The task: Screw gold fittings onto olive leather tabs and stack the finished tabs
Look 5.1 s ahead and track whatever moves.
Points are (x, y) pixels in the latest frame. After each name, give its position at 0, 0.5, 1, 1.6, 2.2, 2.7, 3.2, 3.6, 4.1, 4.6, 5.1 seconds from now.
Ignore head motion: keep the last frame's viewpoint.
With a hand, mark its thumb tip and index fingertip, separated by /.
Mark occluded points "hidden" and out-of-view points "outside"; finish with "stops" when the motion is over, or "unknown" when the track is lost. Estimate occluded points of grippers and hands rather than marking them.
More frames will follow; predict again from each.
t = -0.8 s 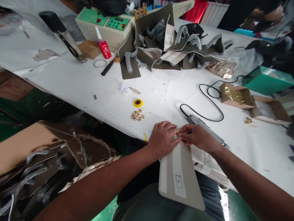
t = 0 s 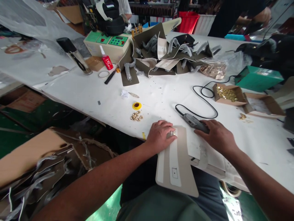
olive leather tab with beige backing: (175, 161) (176, 162) (176, 165) (176, 166) (176, 166) (175, 166) (175, 163) (176, 159) (183, 167) (179, 173) (142, 170)
gray corded electric screwdriver: (202, 127) (210, 110) (204, 111) (202, 112) (198, 113) (198, 112) (188, 111) (199, 112) (207, 126) stops
left hand: (176, 138)/(176, 132) (176, 137)/(176, 131) (176, 137)/(176, 132) (176, 137)/(176, 131) (176, 137)/(176, 132) (177, 137)/(176, 133) (175, 137)/(176, 130) (175, 137)/(175, 124) (176, 140)/(175, 128) (154, 152)/(153, 146) (154, 183)/(150, 157)
right hand: (197, 129)/(201, 122) (211, 111)/(200, 111) (182, 115)/(185, 122) (180, 116)/(184, 124) (175, 119)/(181, 122) (176, 118)/(181, 123) (174, 117)/(177, 125) (195, 115)/(197, 112) (211, 137)/(210, 131) (210, 182)/(196, 171) (154, 162)/(150, 160)

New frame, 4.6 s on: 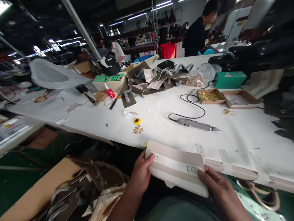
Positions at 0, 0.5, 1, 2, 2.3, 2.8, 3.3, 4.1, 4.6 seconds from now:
olive leather tab with beige backing: (176, 168) (144, 167) (139, 167) (151, 153) (158, 154) (163, 155) (163, 161) (172, 155) (185, 176)
small gold ring fitting: hidden hidden (139, 130) (154, 148) (161, 149) (165, 150) (163, 147) hidden hidden
left hand: (153, 153)/(153, 150) (156, 178)/(150, 156) (136, 162)/(141, 158) (151, 156)/(154, 152) (160, 158)/(161, 153) (166, 163)/(168, 155) (174, 175)/(168, 151) (180, 178)/(170, 145) (174, 143)/(163, 128)
right hand: (200, 168)/(192, 165) (150, 155)/(149, 158) (142, 131)/(139, 131) (154, 150)/(155, 150) (163, 152)/(163, 154) (167, 153)/(165, 154) (169, 160)/(165, 150) (176, 158)/(169, 149) (181, 146)/(175, 146)

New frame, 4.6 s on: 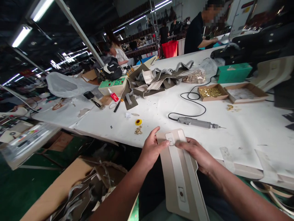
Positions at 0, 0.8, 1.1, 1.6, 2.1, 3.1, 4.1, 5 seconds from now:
olive leather tab with beige backing: (181, 173) (186, 165) (189, 157) (186, 144) (184, 145) (177, 140) stops
left hand: (169, 141)/(161, 128) (175, 137)/(174, 131) (176, 135)/(176, 129) (176, 135)/(178, 130) (178, 136)/(179, 132) (178, 134)/(178, 131) stops
right hand: (175, 145)/(171, 144) (178, 139)/(178, 141) (179, 135)/(180, 137) (180, 135)/(184, 137) unknown

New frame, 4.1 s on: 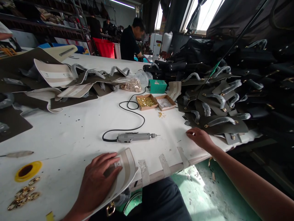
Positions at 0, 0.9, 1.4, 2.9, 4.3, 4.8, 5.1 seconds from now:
right hand: (189, 134)/(187, 134) (189, 135)/(187, 135) (189, 137)/(189, 137) (165, 115)/(168, 118) (168, 119)/(168, 119) stops

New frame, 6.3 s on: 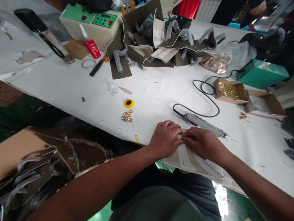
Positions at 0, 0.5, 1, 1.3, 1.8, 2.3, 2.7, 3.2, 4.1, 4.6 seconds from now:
olive leather tab with beige backing: (191, 157) (193, 158) (192, 151) (189, 151) (189, 154) (191, 158) (193, 160) (191, 160) (189, 156) (183, 157)
gray corded electric screwdriver: (205, 125) (205, 125) (205, 125) (205, 125) (214, 116) (219, 117) (227, 117) (222, 120) (223, 121) (212, 123)
right hand: (186, 138)/(185, 141) (183, 137)/(186, 140) (183, 137)/(186, 140) (191, 131)/(190, 134) (213, 121)/(210, 119) unknown

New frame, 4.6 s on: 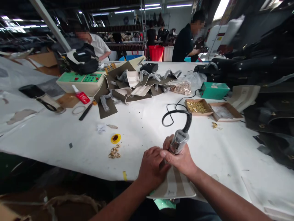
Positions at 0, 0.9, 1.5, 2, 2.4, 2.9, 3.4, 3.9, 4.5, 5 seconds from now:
olive leather tab with beige backing: (172, 184) (177, 181) (171, 177) (169, 173) (170, 171) (171, 172) (171, 171) (173, 172) (167, 173) outside
gray corded electric screwdriver: (177, 145) (180, 146) (176, 143) (190, 152) (190, 145) (191, 146) (191, 147) (197, 156) stops
left hand: (169, 163)/(169, 153) (172, 166)/(170, 156) (168, 165)/(170, 158) (167, 165)/(170, 159) (168, 166)/(169, 159) (168, 165)/(170, 159) (168, 165)/(169, 159) (169, 166)/(169, 159) (169, 164)/(168, 160) (140, 182)/(164, 198)
right hand: (159, 152)/(169, 153) (162, 151)/(171, 154) (167, 149)/(165, 139) (182, 153)/(180, 136) (186, 146)/(185, 137) (188, 148)/(188, 139) (191, 149)/(191, 136) (193, 172)/(189, 164) (183, 182)/(180, 178) outside

